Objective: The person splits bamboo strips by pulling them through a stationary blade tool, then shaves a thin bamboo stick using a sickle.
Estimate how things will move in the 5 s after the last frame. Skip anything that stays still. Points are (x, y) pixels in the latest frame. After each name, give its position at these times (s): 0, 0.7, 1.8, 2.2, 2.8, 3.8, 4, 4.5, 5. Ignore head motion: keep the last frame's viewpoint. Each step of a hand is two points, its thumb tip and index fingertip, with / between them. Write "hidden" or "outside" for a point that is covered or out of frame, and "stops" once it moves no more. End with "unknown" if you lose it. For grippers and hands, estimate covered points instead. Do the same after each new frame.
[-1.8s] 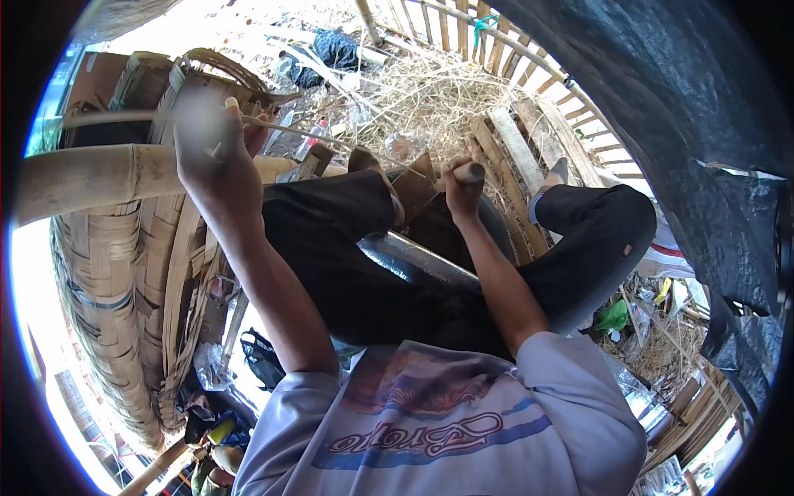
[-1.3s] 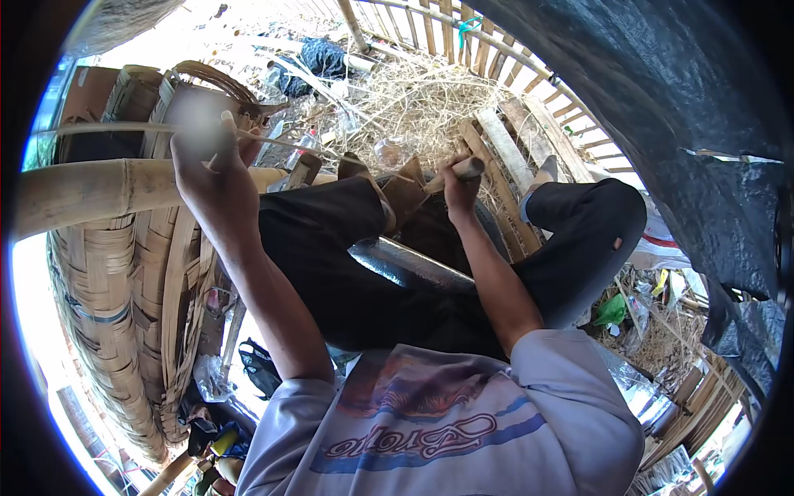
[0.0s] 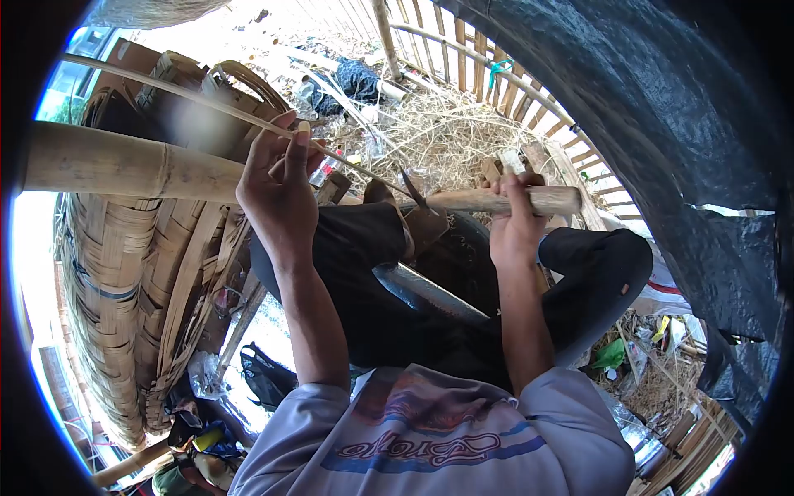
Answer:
thin bamboo stick: (316, 146) (321, 144) (331, 152) (334, 151) (344, 146) (346, 153) (349, 155) (348, 164) (352, 166)
wooden-handled sickle: (471, 200) (452, 225) (461, 214) (464, 211) (493, 199) (452, 236) (472, 234) (451, 254) (444, 264)
left hand: (302, 131)/(300, 127) (309, 131)/(310, 130) (306, 130)/(302, 129) (311, 129)/(306, 126) (330, 129)/(320, 128) (326, 129)/(314, 140) (327, 128)/(317, 137) (340, 143)/(330, 146) (357, 155)/(348, 156)
right hand: (509, 179)/(521, 181) (458, 218)/(486, 218) (475, 212)/(491, 211) (487, 207)/(500, 205) (599, 243)/(608, 244) (480, 222)/(495, 224) (458, 217)/(465, 221) (440, 261)/(447, 251) (433, 273)/(443, 265)

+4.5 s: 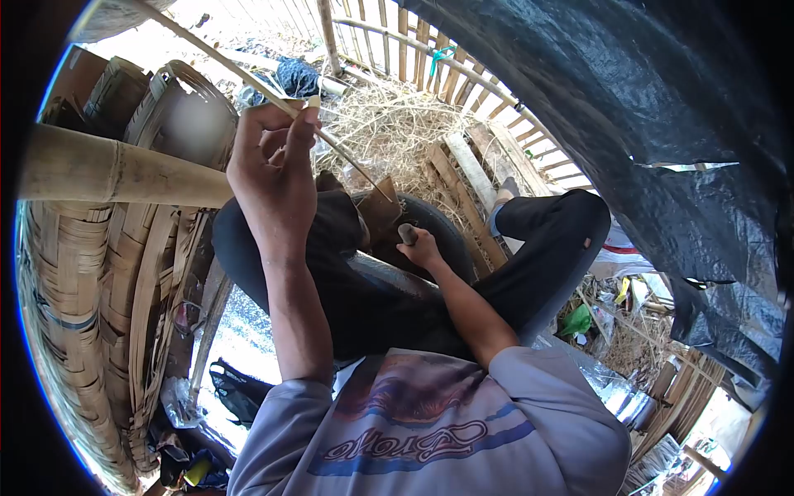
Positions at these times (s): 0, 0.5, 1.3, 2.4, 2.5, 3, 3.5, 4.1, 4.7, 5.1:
thin bamboo stick: (318, 131) (323, 131) (314, 112) (298, 65) (314, 45) (280, 32) (278, 21) (203, 135) (261, 181) (254, 145)
wooden-handled sickle: (408, 237) (403, 247) (434, 190) (431, 115) (437, 109) (465, 105) (461, 100) (458, 139) (455, 31) (353, 179)
left hand: (310, 109)/(298, 115) (330, 118)/(318, 122) (312, 99)/(301, 103) (350, 129)/(341, 130) (364, 133)/(355, 132) (320, 74)/(326, 59) (287, 71)/(312, 78) (204, 165)/(228, 178) (277, 273)/(304, 300) (271, 239)/(295, 255)
right hand: (398, 244)/(405, 234) (393, 257)/(402, 248) (419, 200)/(430, 201) (473, 101)/(469, 99) (506, 91)/(492, 94) (544, 97)/(527, 98) (522, 99)/(513, 95) (445, 127)/(456, 125) (538, 302)/(596, 275) (438, 361)/(456, 366)

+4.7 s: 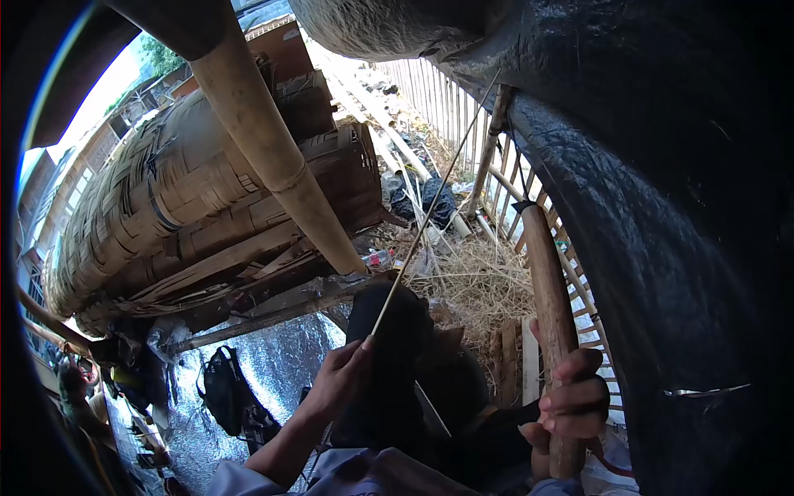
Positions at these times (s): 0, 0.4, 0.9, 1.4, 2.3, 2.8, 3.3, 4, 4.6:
thin bamboo stick: (397, 283) (409, 260) (426, 247) (439, 250) (480, 249) (497, 273) (526, 314) (507, 335) (461, 287)
wooden-handled sickle: (547, 279) (457, 323) (466, 319) (494, 295) (530, 300) (542, 303) (558, 311) (530, 327) (526, 340)
left hand: (368, 341)/(370, 367) (383, 320)/(387, 339) (397, 311)/(398, 324) (405, 317)/(399, 329) (425, 333)/(419, 336) (423, 353)/(420, 356) (411, 408)/(409, 408) (466, 376)/(465, 378) (454, 299)/(460, 309)
right hand: (515, 428)/(552, 426) (434, 448)/(446, 450) (450, 442)/(464, 438) (458, 410)/(475, 403) (498, 402)/(520, 397) (520, 416)/(543, 406) (561, 300)/(563, 306) (513, 323)/(517, 325) (532, 428)/(546, 406)

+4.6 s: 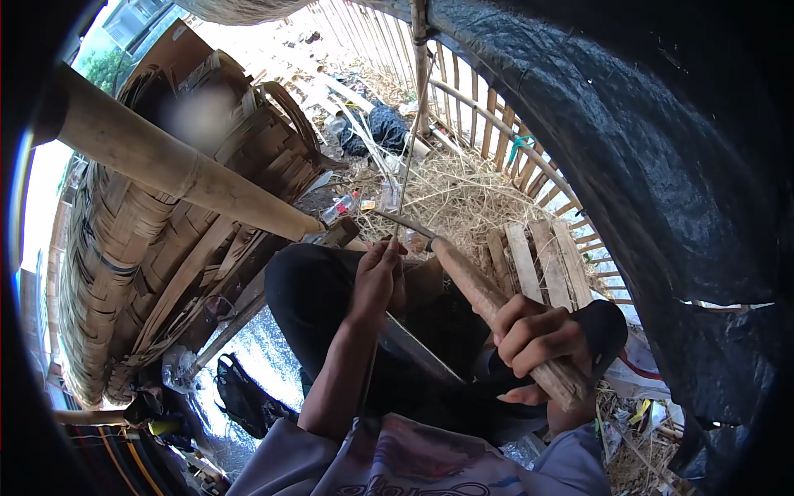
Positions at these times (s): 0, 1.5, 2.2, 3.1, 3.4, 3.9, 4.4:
thin bamboo stick: (398, 223) hidden (393, 233) (397, 237) (397, 241) (401, 238) (420, 255)
wooden-handled sickle: (474, 285) (433, 302) (450, 289) (439, 299) (434, 300) (445, 289) (459, 278)
right hand: (504, 405)/(518, 373) (458, 412)/(449, 397) (446, 373)/(451, 366) (450, 395)/(452, 385) (450, 395)/(448, 383) (450, 374)/(459, 366) (453, 367)/(456, 358)

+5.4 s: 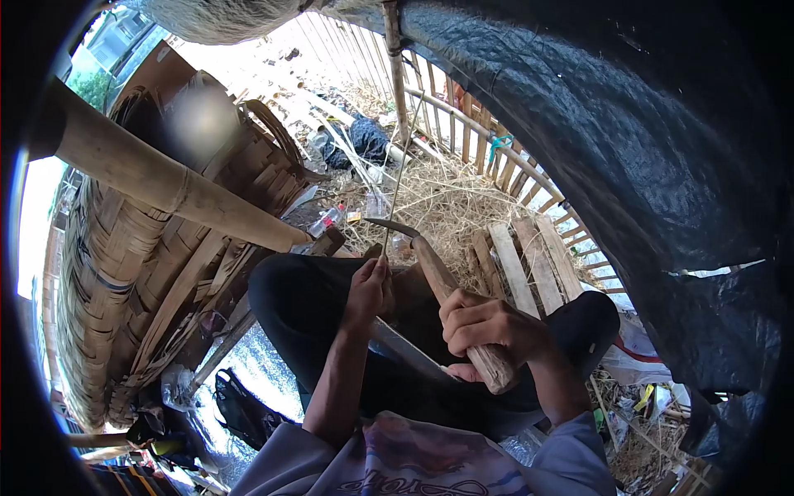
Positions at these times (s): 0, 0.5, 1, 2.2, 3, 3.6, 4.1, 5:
thin bamboo stick: (398, 254) (395, 254) (399, 251) (435, 254) (448, 260) (446, 255) (416, 258) (399, 248)
wooden-handled sickle: (438, 275) (445, 261) (446, 261) (500, 214) (562, 195) (551, 205) (494, 230) (448, 248)
right hand: (453, 364)/(461, 351) (442, 347)/(448, 336) (455, 351)/(464, 337) (482, 280)/(501, 271) (528, 257)/(550, 256) (513, 276)/(534, 269) (471, 334)/(485, 321) (444, 361)/(452, 348)

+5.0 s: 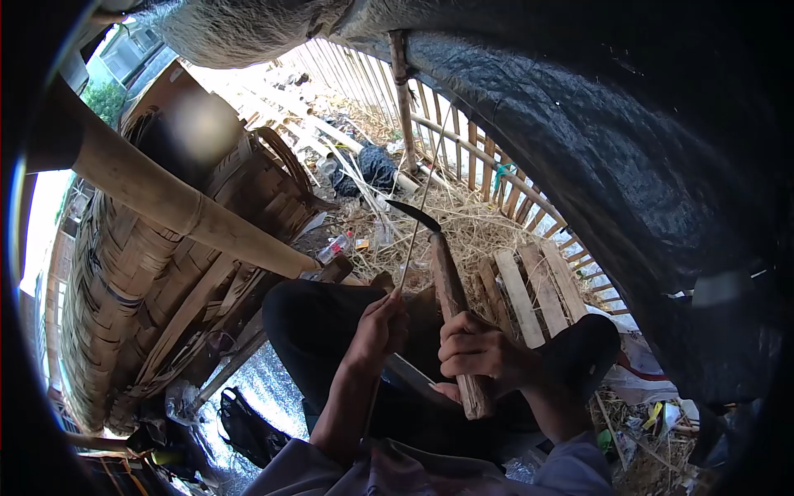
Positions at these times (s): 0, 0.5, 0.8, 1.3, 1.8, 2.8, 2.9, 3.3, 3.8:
thin bamboo stick: (403, 279) (392, 276) (377, 266) (408, 281) (375, 265) (383, 267) (404, 278) (402, 293) (416, 315)
wooden-handled sickle: (448, 280) (450, 281) (432, 298) (450, 266) (433, 308) (438, 304) (459, 274) (456, 288) (478, 275)
left hand: (395, 290)/(394, 310) (388, 288)/(385, 305) (376, 283)/(373, 303) (398, 293)/(394, 312) (370, 280)/(369, 295) (376, 279)/(383, 294) (395, 291)/(400, 309) (395, 306)/(397, 325) (404, 326)/(404, 345)
right hand: (443, 385)/(450, 373) (455, 387)/(464, 376) (449, 397)/(462, 390) (436, 370)/(440, 362) (445, 414)/(453, 403) (453, 418)/(459, 403) (446, 376)/(453, 364) (458, 382)/(467, 365) (463, 352)/(476, 334)

